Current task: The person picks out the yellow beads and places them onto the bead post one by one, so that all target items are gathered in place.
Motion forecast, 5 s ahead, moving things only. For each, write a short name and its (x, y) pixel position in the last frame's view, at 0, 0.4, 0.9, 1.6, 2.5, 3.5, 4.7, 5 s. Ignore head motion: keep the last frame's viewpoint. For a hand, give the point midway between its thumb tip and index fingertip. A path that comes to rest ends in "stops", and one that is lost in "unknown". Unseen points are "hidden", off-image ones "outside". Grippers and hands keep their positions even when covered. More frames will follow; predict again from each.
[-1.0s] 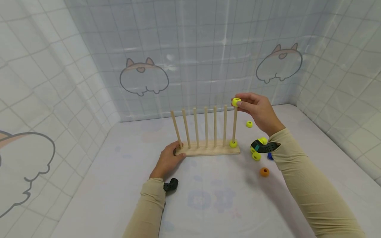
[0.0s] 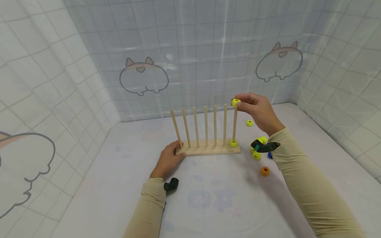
yellow bead: (236, 103) (236, 106) (234, 137) stops
yellow bead: (264, 139) (264, 139) (264, 139) (264, 139) (264, 139) (264, 139) (266, 132) (266, 129)
right hand: (231, 100) (233, 102) (236, 103) (255, 117) (261, 126) (260, 130) (258, 133) (260, 129)

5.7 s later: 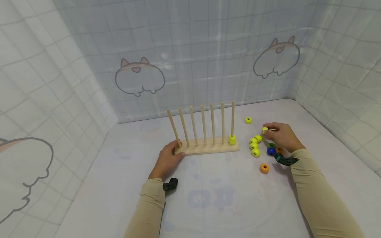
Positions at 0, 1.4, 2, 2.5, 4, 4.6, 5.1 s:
yellow bead: (264, 130) (258, 125) (255, 124) (249, 124) (248, 118) (246, 113) (247, 109)
right hand: (259, 129) (254, 121) (249, 121) (243, 123) (242, 117) (240, 112) (241, 108)

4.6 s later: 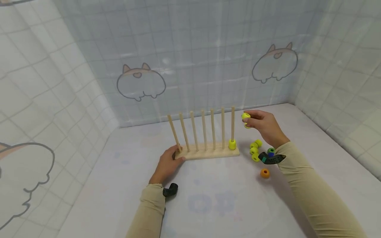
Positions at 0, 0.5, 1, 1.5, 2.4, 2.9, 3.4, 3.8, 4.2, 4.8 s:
yellow bead: (246, 116) (247, 113) (246, 111) (245, 109) (240, 104) (237, 102) (236, 102) (235, 102) (233, 102) (232, 102)
right hand: (240, 116) (241, 112) (241, 111) (239, 108) (234, 102) (231, 101) (230, 101) (229, 102) stops

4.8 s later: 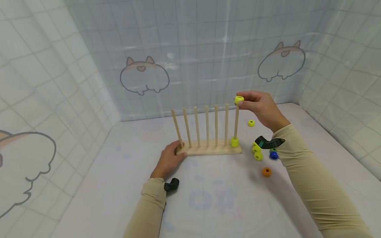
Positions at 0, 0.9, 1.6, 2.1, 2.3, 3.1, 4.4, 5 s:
yellow bead: (239, 100) (239, 101) (239, 102) (238, 103) (238, 103) (238, 105) (236, 137) (236, 137)
right hand: (233, 99) (233, 101) (233, 102) (233, 102) (233, 102) (234, 101) (253, 116) (257, 124)

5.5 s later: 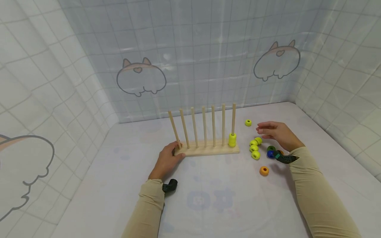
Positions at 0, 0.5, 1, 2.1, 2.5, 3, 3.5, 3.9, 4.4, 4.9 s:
yellow bead: (258, 141) (258, 141) (258, 141) (258, 140) (257, 139) (258, 137) (258, 135) (259, 134) (258, 131) (258, 130)
right hand: (254, 128) (255, 134) (254, 138) (252, 140) (251, 139) (253, 136) (254, 133) stops

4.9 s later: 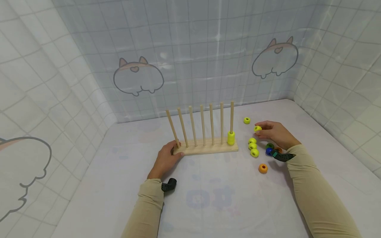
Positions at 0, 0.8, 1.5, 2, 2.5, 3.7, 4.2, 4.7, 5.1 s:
yellow bead: (258, 129) (256, 127) (253, 125) (253, 124) (251, 123) (249, 120) (246, 115) (245, 112) (245, 108)
right hand: (251, 130) (251, 127) (248, 124) (247, 123) (245, 122) (243, 118) (242, 114) (240, 110) (239, 107)

